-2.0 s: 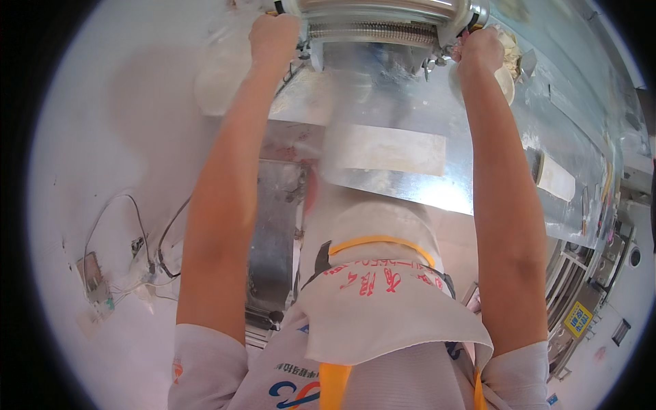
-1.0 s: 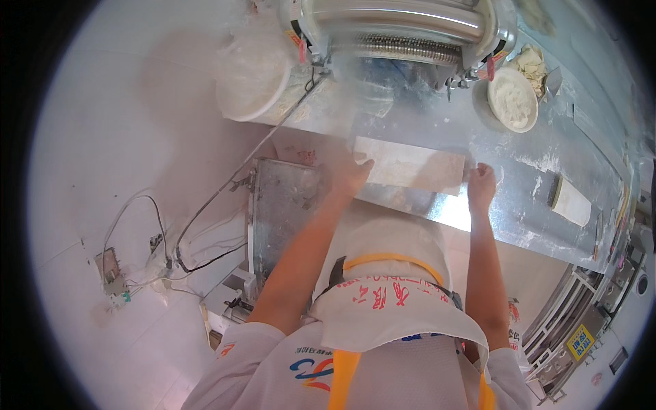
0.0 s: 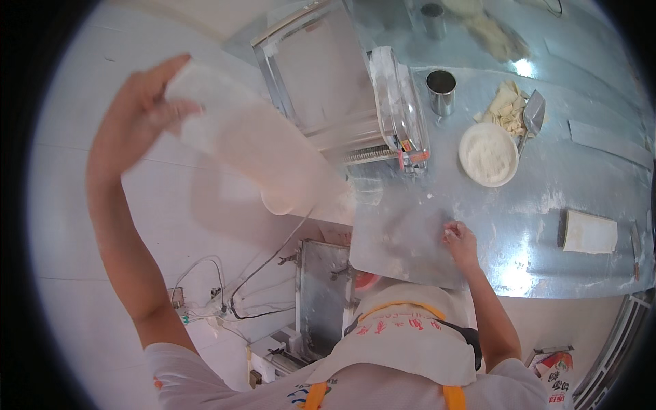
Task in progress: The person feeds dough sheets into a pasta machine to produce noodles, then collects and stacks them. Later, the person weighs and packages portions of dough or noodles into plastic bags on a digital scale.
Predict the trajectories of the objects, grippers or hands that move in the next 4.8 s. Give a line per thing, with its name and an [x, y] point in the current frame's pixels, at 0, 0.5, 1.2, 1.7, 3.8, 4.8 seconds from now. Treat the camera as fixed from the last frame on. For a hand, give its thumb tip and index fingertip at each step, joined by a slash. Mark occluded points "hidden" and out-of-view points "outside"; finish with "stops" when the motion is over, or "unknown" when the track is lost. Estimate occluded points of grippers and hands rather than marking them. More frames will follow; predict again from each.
rectangular dough sheet: [254, 138] [315, 60] [322, 74] [333, 97] [328, 106] [328, 106]
left hand: [190, 109]/[198, 76] [279, 20]/[287, 7] [295, 32]/[283, 21] [336, 76]/[295, 71] [356, 213]/[353, 207] [384, 173]/[384, 164]
right hand: [448, 232]/[447, 228] [460, 205]/[458, 203] [431, 111]/[424, 110] [463, 162]/[457, 159] [359, 168]/[368, 146] [390, 179]/[388, 166]

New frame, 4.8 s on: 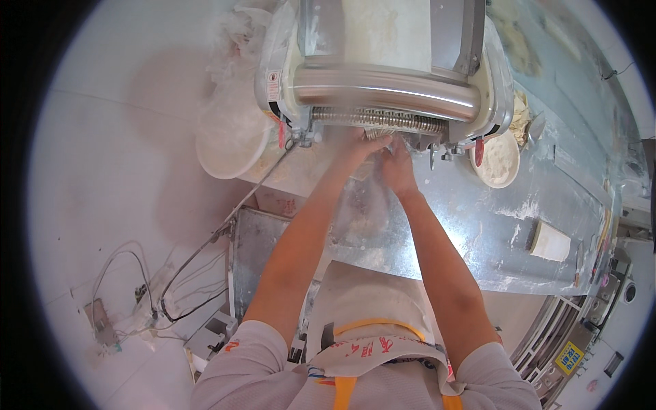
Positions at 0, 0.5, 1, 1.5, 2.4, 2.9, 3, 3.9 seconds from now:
bundle of cut noodles: [377, 134] [374, 139] [382, 148] [374, 153] [372, 169] [372, 179] [372, 181] [381, 214]
left hand: [387, 139]/[384, 127] [385, 155]/[386, 159] [383, 210]/[379, 214] [385, 7]/outside [389, 20]/outside [372, 22]/outside [365, 22]/outside [363, 47]/[387, 16]
right hand: [388, 148]/[387, 131] [382, 148]/[380, 139] [369, 145]/[364, 147] [363, 162]/[359, 168] [361, 199]/[358, 202] [361, 216]/[358, 219] [360, 219]/[357, 223] [368, 269]/[369, 272]

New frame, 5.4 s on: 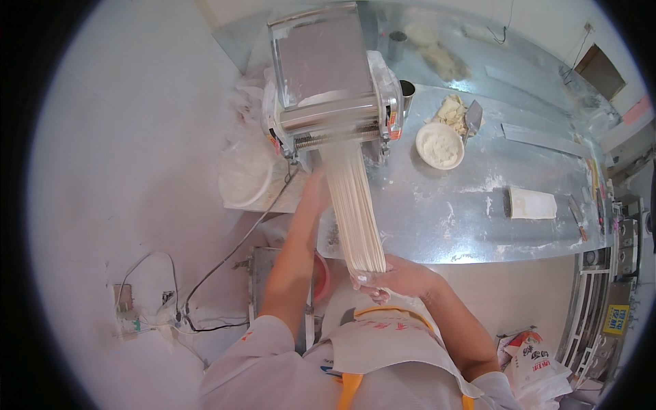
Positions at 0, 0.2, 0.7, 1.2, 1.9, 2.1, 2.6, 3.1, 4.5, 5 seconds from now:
bundle of cut noodles: [355, 213] [356, 219] [365, 237] [364, 242] [359, 245] [360, 246] [381, 247] [492, 230] [510, 231] [510, 231]
dough sheet with rounded end: [533, 203] [533, 203] [533, 203] [533, 203] [533, 203] [533, 203] [533, 203] [533, 203] [544, 194] [516, 129]
left hand: [328, 162]/[342, 159] [340, 153]/[360, 155] [352, 157]/[362, 160] [355, 178]/[362, 182] [356, 200]/[363, 205] [358, 205]/[365, 211] [362, 224]/[365, 229] [415, 218]/[416, 217] [542, 203]/[541, 175] [532, 129]/[519, 114]
right hand: [357, 282]/[361, 286] [356, 290]/[359, 295] [365, 299]/[365, 303] [366, 303]/[362, 305] [368, 296]/[367, 301] [371, 298]/[368, 301] [414, 286]/[409, 289] [537, 248]/[543, 251] [562, 199]/[559, 192] [517, 182]/[510, 158]

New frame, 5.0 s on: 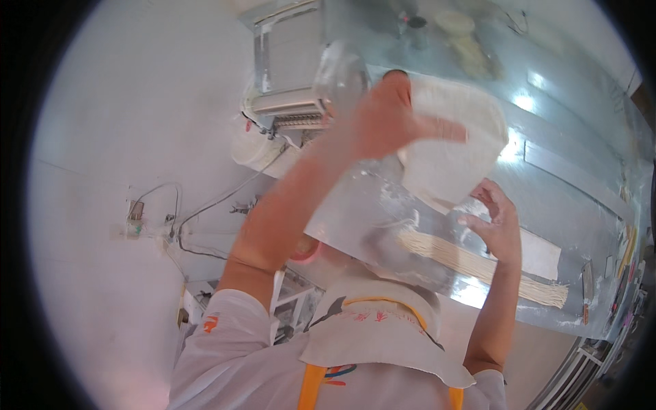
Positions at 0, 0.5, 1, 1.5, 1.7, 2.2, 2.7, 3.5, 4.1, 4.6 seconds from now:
dough sheet with rounded end: [453, 138] [274, 29] [306, 41] [313, 52] [306, 58] [304, 80] [304, 81] [304, 83] [312, 84] [294, 79]
left hand: [459, 138]/[456, 115] outside [298, 7]/[303, 3] [297, 14]/[296, 13] [283, 24]/[259, 21] [315, 47]/[287, 33] [324, 50]/[306, 38] [318, 59]/[302, 50] [310, 69]/[299, 60] [313, 151]/[305, 140]
right hand: [462, 214]/[472, 179] [297, 57]/[311, 54] [309, 53]/[315, 48] [309, 189]/[308, 192] [311, 198]/[309, 202] [295, 165]/[291, 161] [295, 130]/[311, 116] [302, 170]/[305, 161] [328, 160]/[344, 148] [333, 146]/[348, 132]

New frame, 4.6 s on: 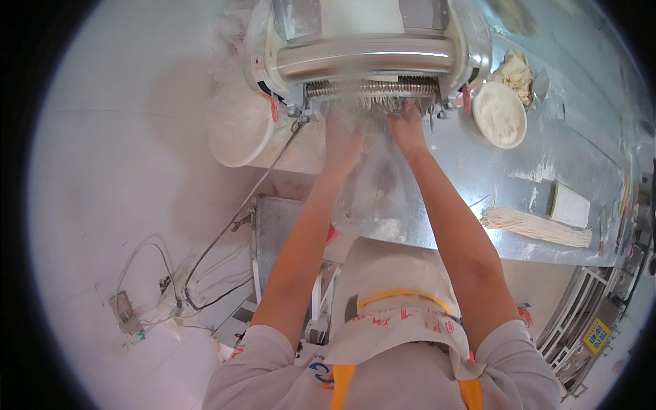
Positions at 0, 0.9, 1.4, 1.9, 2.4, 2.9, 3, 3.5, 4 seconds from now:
dough sheet with rounded end: [362, 17] [362, 17] [362, 17] outside [368, 4] [368, 4] [372, 5] [365, 15] [365, 15]
bundle of cut noodles: [369, 102] [371, 119] [373, 130] [374, 138] [377, 147] [378, 157] [382, 159] [382, 174] [385, 192]
left hand: [358, 121]/[341, 106] [381, 133]/[385, 134] [378, 188]/[373, 193] outside outside outside outside [371, 33]/[368, 15] [366, 118]/[376, 115]
right hand: [386, 111]/[400, 88] [393, 117]/[396, 113] [365, 135]/[362, 140] [369, 156]/[368, 163] [376, 184]/[375, 188] [379, 208]/[379, 212] [381, 212]/[382, 216] [380, 238]/[381, 241] [379, 260]/[378, 262]

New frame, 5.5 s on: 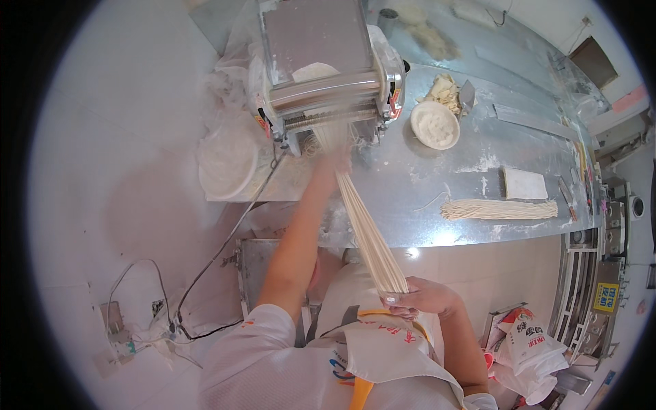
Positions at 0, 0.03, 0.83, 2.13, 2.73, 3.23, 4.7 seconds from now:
bundle of cut noodles: [362, 225] [363, 228] [363, 229] [365, 250] [386, 253] [475, 218] [503, 218]
left hand: [342, 145]/[350, 150] [342, 147]/[350, 153] [349, 176]/[355, 183] [361, 217]/[366, 225] [367, 229]/[371, 234] [402, 204]/[404, 202] [445, 230]/[439, 226]
right hand: [386, 301]/[389, 307] [387, 302]/[390, 307] [403, 305]/[402, 309] [427, 283]/[424, 290] [457, 260]/[452, 270] [544, 230]/[548, 232] [539, 186]/[541, 184]

